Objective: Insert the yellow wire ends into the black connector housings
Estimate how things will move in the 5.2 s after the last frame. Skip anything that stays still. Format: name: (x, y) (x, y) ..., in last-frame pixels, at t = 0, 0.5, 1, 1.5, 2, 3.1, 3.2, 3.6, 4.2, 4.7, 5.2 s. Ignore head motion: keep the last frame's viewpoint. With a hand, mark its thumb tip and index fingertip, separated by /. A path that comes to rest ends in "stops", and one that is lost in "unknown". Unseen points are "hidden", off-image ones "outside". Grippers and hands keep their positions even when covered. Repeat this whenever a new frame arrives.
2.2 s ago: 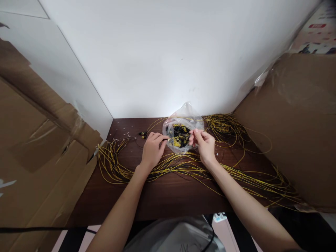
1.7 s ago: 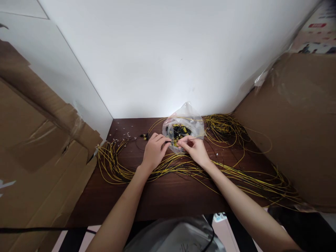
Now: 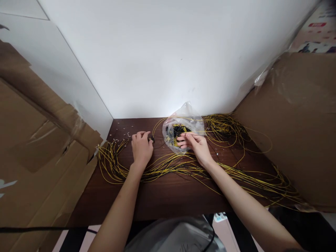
yellow and black wire: (186, 133) (187, 134) (186, 134) (186, 134) (186, 134) (189, 131) (186, 132) (179, 138) (181, 136) (184, 135) (187, 135)
left hand: (151, 140)/(152, 133) (146, 141)/(148, 136) (144, 140)/(146, 134) (148, 139)/(150, 138) (150, 139)/(151, 139) (138, 125)/(153, 138) (148, 127)/(160, 137) (174, 142)/(176, 142) (175, 142)/(177, 146) stops
right hand: (187, 134)/(181, 136) (188, 132)/(182, 135) (187, 133)/(181, 136) (187, 133)/(181, 137) (187, 134)/(181, 136) (191, 131)/(187, 132) (188, 133)/(184, 134) (183, 137)/(178, 138) (188, 134)/(183, 133) (195, 130)/(192, 129) (201, 128)/(197, 129)

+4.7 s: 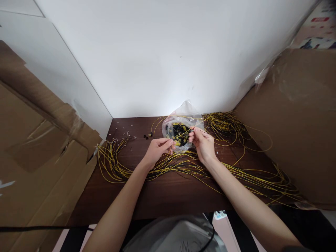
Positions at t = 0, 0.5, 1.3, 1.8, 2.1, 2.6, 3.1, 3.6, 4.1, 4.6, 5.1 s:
yellow and black wire: (184, 134) (186, 134) (177, 140) (181, 138) (184, 137) (188, 135) (188, 134) (182, 137) (181, 140) (180, 138) (177, 138)
left hand: (174, 141)/(176, 145) (174, 141)/(176, 146) (175, 142)/(176, 149) (176, 146)/(177, 154) (176, 145)/(177, 154) (176, 145)/(176, 152) (175, 145)/(176, 152) (175, 143)/(176, 151) (176, 145)/(177, 152) (175, 143)/(176, 150) (175, 143)/(174, 140)
right hand: (195, 129)/(191, 128) (201, 126)/(197, 127) (182, 141)/(181, 137) (186, 135)/(186, 133) (192, 131)/(193, 129) (204, 127)/(206, 127) (206, 125)/(208, 127) (194, 130)/(191, 126) (186, 135)/(185, 131) (184, 136)/(183, 138) (182, 138)/(180, 136)

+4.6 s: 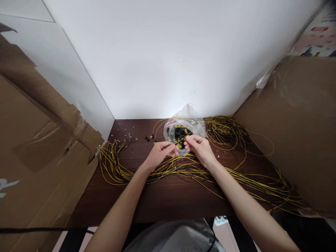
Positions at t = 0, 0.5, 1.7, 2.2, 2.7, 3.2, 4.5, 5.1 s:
yellow and black wire: (182, 141) (179, 141) (180, 137) (180, 135) (180, 135) (179, 134) (180, 137) (181, 136)
left hand: (177, 145)/(178, 153) (177, 146)/(176, 143) (171, 141)/(171, 143) (167, 138)/(166, 138) (168, 139)/(166, 138) (169, 140)/(167, 138) stops
right hand: (186, 139)/(185, 141) (184, 141)/(182, 139) (191, 135)/(190, 133) (193, 134)/(193, 134) (194, 133)/(195, 133) (193, 134)/(193, 133) (189, 142)/(191, 138) (194, 137)/(197, 136)

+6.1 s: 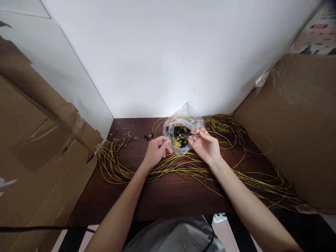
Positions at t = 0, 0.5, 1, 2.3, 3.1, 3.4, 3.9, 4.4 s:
left hand: (170, 141)/(171, 143) (170, 143)/(170, 146) (167, 139)/(167, 142) (167, 140)/(168, 142) (167, 140)/(168, 144) (169, 141)/(170, 146) (169, 140)/(170, 143) (169, 140)/(168, 135)
right hand: (200, 133)/(204, 132) (200, 131)/(207, 129) (194, 132)/(196, 129) (200, 129)/(200, 127) (201, 129)/(201, 132) (200, 129)/(200, 131) (182, 140)/(182, 136) (186, 137)/(186, 134)

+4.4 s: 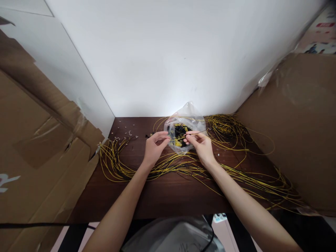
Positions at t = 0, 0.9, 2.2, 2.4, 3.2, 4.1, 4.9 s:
left hand: (170, 140)/(169, 134) (172, 140)/(171, 139) (173, 143)/(171, 143) (173, 144)/(170, 144) (180, 147)/(180, 143) (177, 144)/(179, 140) (177, 144)/(179, 141)
right hand: (187, 136)/(187, 133) (186, 136)/(186, 134) (191, 134)/(190, 132) (191, 134)/(191, 133) (182, 140)/(183, 141) stops

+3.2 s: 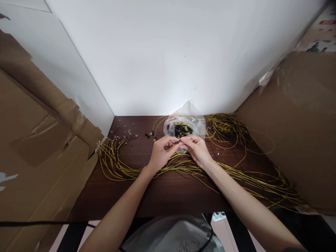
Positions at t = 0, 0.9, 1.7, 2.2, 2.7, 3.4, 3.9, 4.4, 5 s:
left hand: (180, 146)/(180, 142) (177, 143)/(178, 139) (177, 143)/(178, 139) (177, 143)/(178, 139) (176, 143)/(178, 139) (176, 144)/(178, 139) (177, 144)/(177, 141) (176, 142)/(176, 138) (176, 142)/(175, 137)

